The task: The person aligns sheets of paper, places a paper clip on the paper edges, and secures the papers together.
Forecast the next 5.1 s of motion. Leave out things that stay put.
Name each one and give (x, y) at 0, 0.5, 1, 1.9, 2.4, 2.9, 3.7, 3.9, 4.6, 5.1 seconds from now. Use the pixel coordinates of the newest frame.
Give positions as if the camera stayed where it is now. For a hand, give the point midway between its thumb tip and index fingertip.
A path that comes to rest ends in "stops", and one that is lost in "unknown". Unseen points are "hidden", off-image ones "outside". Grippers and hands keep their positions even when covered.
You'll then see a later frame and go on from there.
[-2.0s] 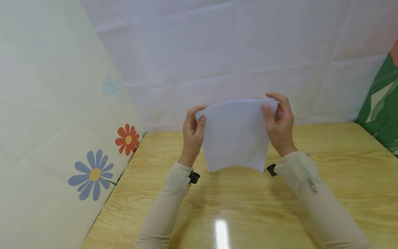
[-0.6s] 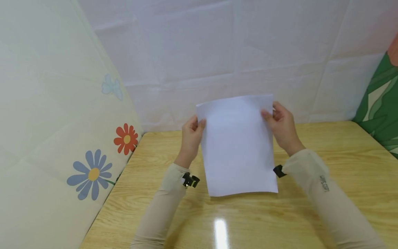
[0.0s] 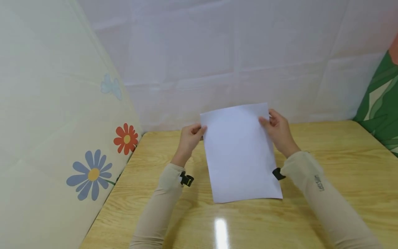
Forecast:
stack of white paper sheets: (240, 154) (241, 156) (241, 157) (240, 159) stops
small blue paper clip: hidden hidden hidden (306, 153) (306, 153) hidden hidden hidden hidden (290, 125)
right hand: (263, 116) (263, 118) (266, 122) (302, 135) (312, 152) (314, 155) (316, 153) (313, 154) (301, 138) (295, 122)

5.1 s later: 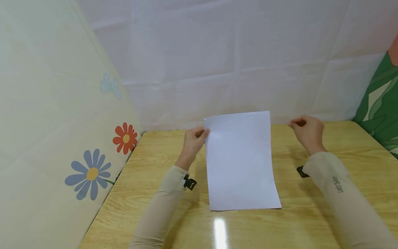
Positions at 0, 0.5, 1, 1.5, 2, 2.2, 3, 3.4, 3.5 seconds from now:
small blue paper clip: (290, 124) (283, 110) (261, 104) (233, 111) (222, 114) (221, 115) (218, 116) (218, 115) hidden
left hand: (211, 133) (212, 132) (214, 130) (216, 129) stops
right hand: (295, 122) (289, 109) (267, 105) (238, 113) (227, 116) (225, 116) stops

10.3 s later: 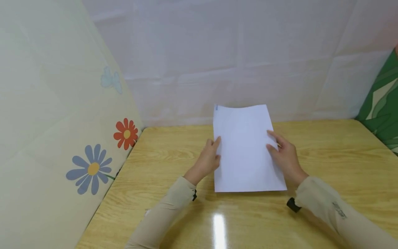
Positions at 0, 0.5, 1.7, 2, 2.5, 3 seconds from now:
stack of white paper sheets: (246, 149) (242, 148) (242, 158) (242, 157) (242, 156) hidden
small blue paper clip: (216, 108) (215, 109) (218, 126) (219, 127) (217, 129) hidden
left hand: (221, 146) (220, 147) (224, 157) (224, 159) (223, 160) unknown
right hand: (272, 138) (265, 144) (261, 158) stops

